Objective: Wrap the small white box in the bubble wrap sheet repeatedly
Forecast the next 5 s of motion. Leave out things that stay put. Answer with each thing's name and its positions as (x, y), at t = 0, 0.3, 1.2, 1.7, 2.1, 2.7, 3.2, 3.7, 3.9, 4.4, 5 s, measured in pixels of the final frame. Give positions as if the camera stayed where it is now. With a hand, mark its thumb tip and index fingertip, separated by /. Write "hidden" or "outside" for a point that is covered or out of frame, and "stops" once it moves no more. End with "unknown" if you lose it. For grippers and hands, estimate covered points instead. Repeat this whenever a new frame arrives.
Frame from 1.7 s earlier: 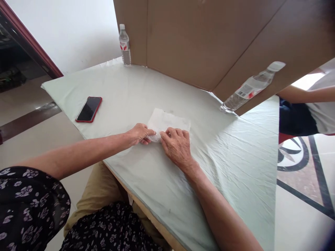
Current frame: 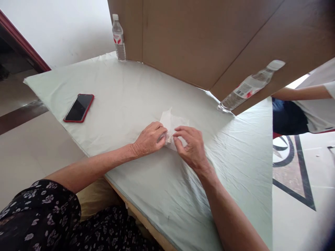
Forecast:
bubble wrap sheet: (173, 125) (176, 131) (175, 127) (173, 126) (169, 124) (168, 125) (169, 127) (169, 125) (171, 121) (167, 141) (166, 138)
left hand: (163, 136)/(166, 135) (163, 137)/(165, 138) (163, 139)/(166, 139) (165, 139)/(168, 138) (164, 140)/(170, 131) (165, 138)/(169, 130) (166, 138)/(168, 134) (166, 137)/(167, 134) (165, 136)/(161, 124) (161, 137)/(163, 135) (162, 140)/(159, 139)
right hand: (177, 136)/(174, 137) (193, 141)/(196, 137) (175, 139)/(186, 125) (173, 131)/(184, 120) (168, 130)/(179, 121) (176, 129)/(179, 116) (172, 123)/(180, 118) (166, 119)/(167, 120) (166, 121)/(166, 123) (166, 147)/(163, 136) (168, 139)/(168, 132)

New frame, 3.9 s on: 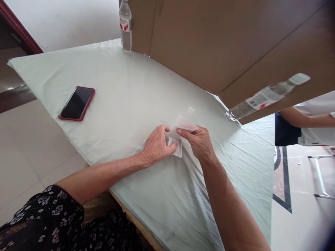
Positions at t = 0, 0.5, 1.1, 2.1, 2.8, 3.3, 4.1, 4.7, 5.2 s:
bubble wrap sheet: (181, 129) (175, 150) (176, 147) (172, 145) (172, 145) (172, 149) (167, 151) (171, 149) (171, 148)
small white box with red print: hidden (174, 151) (173, 155) (171, 150) (170, 151) (170, 155) (167, 150) (172, 149) (171, 150)
left hand: (173, 143)/(168, 130) (169, 146)/(171, 143) (171, 150)/(167, 148) (168, 153)/(179, 135) (174, 146)/(176, 132) (171, 150)/(175, 134) (173, 142)/(174, 145) (170, 136)/(169, 140) (170, 149)/(174, 133)
right hand: (177, 130)/(176, 130) (173, 157)/(172, 145) (177, 149)/(177, 141) (167, 156)/(171, 143) (173, 150)/(185, 134) (184, 136)/(182, 131) (175, 155)/(171, 151) (168, 156)/(178, 139) (167, 156)/(176, 139)

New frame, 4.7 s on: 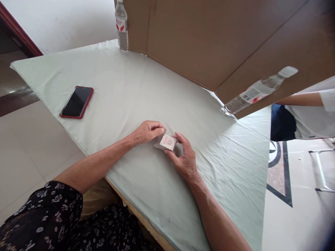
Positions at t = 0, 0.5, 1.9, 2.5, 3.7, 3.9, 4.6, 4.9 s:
bubble wrap sheet: (167, 142) (168, 142) (164, 140) (166, 140) (163, 140) (168, 137) (173, 131) (170, 133)
small white box with red print: (168, 142) (169, 143) (164, 140) (167, 140) (162, 139) (167, 136) (160, 142) (166, 142)
left hand: (166, 130)/(166, 134) (166, 142)/(171, 128) (157, 125)/(161, 122) (162, 140)/(170, 131) (161, 146)/(174, 131) (163, 144)/(174, 120) (169, 133)/(170, 129) (166, 132)/(171, 127)
right hand: (165, 149)/(173, 132) (164, 150)/(172, 133) (164, 148)/(172, 133) (165, 148)/(171, 134) (172, 138)/(169, 140) (181, 125)/(178, 127) (193, 104)/(190, 106) (174, 130)/(178, 135)

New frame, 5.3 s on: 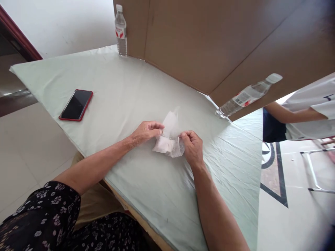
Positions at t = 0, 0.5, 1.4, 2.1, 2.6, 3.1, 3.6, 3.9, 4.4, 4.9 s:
bubble wrap sheet: (170, 137) (172, 134) (171, 132) (164, 143) stops
small white box with red print: (165, 145) (165, 145) (165, 145) (172, 140) (211, 157) (210, 156) (210, 156) (210, 156) (198, 149) (165, 141)
left hand: (163, 132)/(164, 129) (156, 133)/(156, 134) (164, 129)/(165, 120) (152, 148)/(155, 134) (151, 149)/(155, 134) (151, 146)/(156, 132) (151, 157)/(160, 132) (151, 154)/(160, 133) (149, 145)/(161, 131) (149, 146)/(161, 131)
right hand: (182, 133)/(180, 137) (186, 133)/(188, 131) (178, 140)/(176, 134) (171, 145)/(173, 134) (199, 154)/(209, 139) (168, 166)/(174, 138) (167, 167)/(173, 138) (181, 164)/(182, 144) (195, 155)/(201, 145) (166, 148)/(168, 136)

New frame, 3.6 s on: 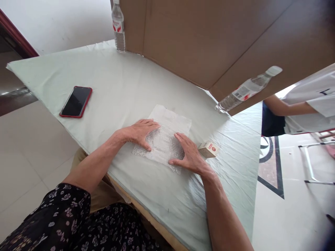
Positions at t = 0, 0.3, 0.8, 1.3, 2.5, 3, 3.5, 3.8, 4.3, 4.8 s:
bubble wrap sheet: (164, 137) (164, 137) (164, 137) (164, 137) (170, 124) (168, 125) (168, 125) (167, 125) (166, 125) (164, 125)
small white box with red print: (209, 149) (209, 149) (198, 143) (165, 136) (166, 134) (166, 137) (165, 138) (164, 138) hidden hidden
left hand: (152, 151)/(160, 127) (151, 148)/(160, 128) (150, 140)/(161, 126) (150, 141)/(161, 127) (162, 132)/(160, 130) (164, 131)/(161, 133) (163, 132)/(160, 133) (162, 132)/(161, 133) (151, 130)/(156, 124) (147, 129)/(144, 120)
right hand: (168, 161)/(173, 133) (181, 158)/(182, 139) (195, 148)/(200, 139) (166, 142)/(168, 131) (175, 133)/(174, 136) (173, 135)/(173, 137) (173, 135)/(172, 137) (171, 137)/(170, 136) (163, 139)/(160, 136) (164, 139)/(158, 135)

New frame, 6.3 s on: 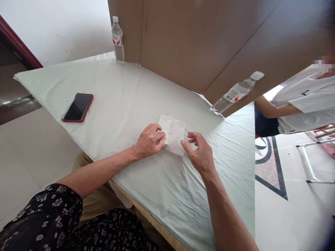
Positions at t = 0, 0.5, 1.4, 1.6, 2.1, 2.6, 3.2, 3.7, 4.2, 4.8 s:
bubble wrap sheet: (172, 133) (171, 130) (165, 129) (166, 127) (165, 127) (166, 128) (166, 126) (167, 139) (163, 145) (167, 145)
left hand: (163, 137)/(164, 138) (163, 141)/(164, 142) (164, 142)/(166, 129) (164, 142)/(167, 132) (163, 143)/(170, 136) (163, 143)/(167, 139) (163, 143)/(168, 140) (166, 145)/(167, 126) (156, 144)/(160, 141) (166, 150)/(158, 145)
right hand: (181, 140)/(186, 134) (173, 141)/(184, 129) (169, 146)/(169, 128) (171, 146)/(168, 127) (170, 137)/(170, 125) (170, 130)/(175, 125) (167, 125)/(168, 126) (167, 140)/(165, 140) (162, 154)/(163, 141) (172, 140)/(169, 148)

